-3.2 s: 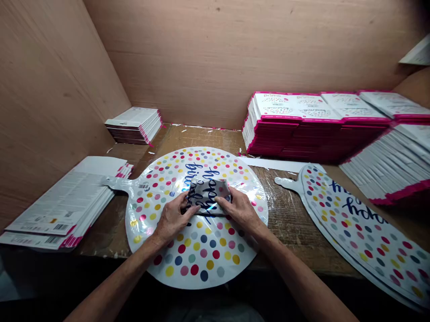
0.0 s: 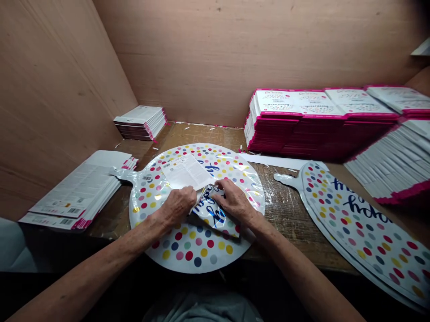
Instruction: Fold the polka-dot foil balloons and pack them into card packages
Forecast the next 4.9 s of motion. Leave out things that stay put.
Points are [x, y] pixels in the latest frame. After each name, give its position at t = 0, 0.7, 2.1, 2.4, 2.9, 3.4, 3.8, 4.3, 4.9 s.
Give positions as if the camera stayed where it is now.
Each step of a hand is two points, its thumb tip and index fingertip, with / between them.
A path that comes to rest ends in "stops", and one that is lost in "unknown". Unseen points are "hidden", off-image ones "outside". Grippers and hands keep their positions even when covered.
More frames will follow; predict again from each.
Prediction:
white and pink card package: [188, 175] [198, 161] [203, 186] [217, 200] [230, 220] [233, 224] [231, 210] [240, 227] [230, 212]
left hand: [192, 199]/[192, 203] [204, 194]/[198, 185] [192, 182]/[213, 184] [199, 192]/[191, 199] [233, 215]/[237, 199] [238, 219]/[241, 202] [231, 215]/[239, 200] [238, 219]/[244, 202] [223, 252]/[228, 250]
right hand: [215, 195]/[216, 187] [226, 183]/[228, 184] unknown

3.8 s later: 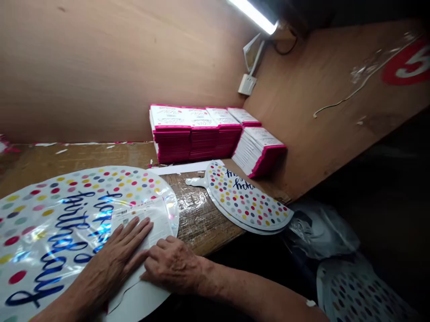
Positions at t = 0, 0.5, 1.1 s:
white and pink card package: [138, 246] [153, 259] [133, 251]
left hand: [144, 251]/[153, 226] [151, 251]/[157, 227] [125, 313]/[136, 302]
right hand: [134, 285]/[152, 267] [172, 314]/[184, 284] [157, 291]/[154, 286]

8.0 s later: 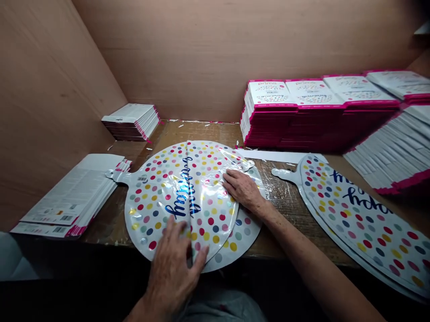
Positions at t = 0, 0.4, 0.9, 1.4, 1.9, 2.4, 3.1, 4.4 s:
polka-dot foil birthday balloon: [220, 206] [214, 194] [206, 170] [211, 164] [209, 166] [196, 190] [191, 212] [177, 178]
left hand: [200, 243]/[190, 252] [188, 213]/[184, 249] [182, 188]/[187, 193] [181, 172]/[175, 163] [195, 178]/[187, 166] [196, 193]/[196, 197] [158, 224]/[176, 209] [158, 193]/[157, 193]
right hand: [224, 182]/[222, 180] [228, 244]/[240, 207] [220, 163]/[228, 173] [242, 165]/[245, 169] [226, 179]/[218, 173] [198, 229]/[194, 198] [215, 211]/[200, 205] [173, 201]/[171, 196]

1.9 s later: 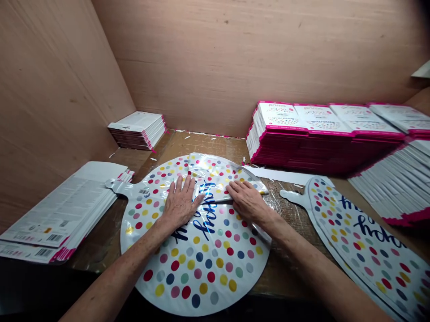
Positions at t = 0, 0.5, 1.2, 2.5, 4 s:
polka-dot foil birthday balloon: [218, 182] [207, 211] [198, 234] [185, 194] [183, 232]
left hand: [203, 194]/[195, 179] [209, 216]/[206, 218] [161, 247]/[183, 230] [164, 210]/[161, 209] [170, 207]/[168, 205]
right hand: [236, 198]/[227, 190] [207, 257]/[204, 219] [225, 235]/[209, 227] [179, 219]/[176, 213] [178, 217]/[179, 209]

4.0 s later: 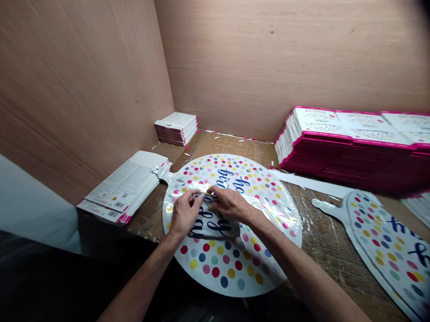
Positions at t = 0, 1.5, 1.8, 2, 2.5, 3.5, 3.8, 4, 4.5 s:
polka-dot foil birthday balloon: [214, 219] [235, 224] [231, 220] [228, 218] [230, 212] hidden hidden hidden hidden
white and pink card package: [124, 183] [205, 183] [204, 181] [206, 174] [215, 167] [239, 186] [242, 197] [249, 206] [273, 202]
left hand: [205, 195]/[202, 194] [210, 208]/[211, 210] [207, 203]/[209, 210] [209, 198]/[210, 205] [225, 200]/[208, 187] [221, 193]/[239, 188] [226, 197]/[230, 196] [244, 214]/[235, 223] [259, 221]/[250, 220]
right hand: [210, 205]/[210, 199] [231, 207]/[231, 198] [228, 204]/[233, 191] [226, 201]/[234, 198] [240, 190]/[239, 190] [226, 204]/[219, 197] [231, 220]/[224, 211] [243, 238]/[235, 223] [253, 242]/[251, 220]

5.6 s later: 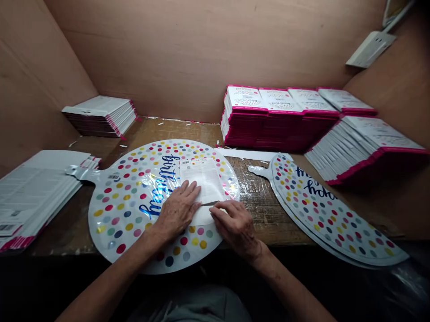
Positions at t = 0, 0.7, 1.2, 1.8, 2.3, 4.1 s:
white and pink card package: [203, 188] [208, 203] [215, 208] [215, 199] [201, 187] [94, 107]
polka-dot foil birthday balloon: [164, 202] [164, 202] [164, 202] [164, 202] [164, 202] [173, 202]
left hand: [201, 202]/[203, 191] [202, 214]/[210, 204] [207, 215]/[216, 209] [209, 219]/[202, 221] [196, 203]/[194, 202] [79, 200]/[87, 209]
right hand: [215, 214]/[210, 212] [200, 221]/[208, 217] [234, 252]/[227, 240] [225, 234]/[225, 220] [206, 217]/[202, 211] [94, 188]/[102, 188]

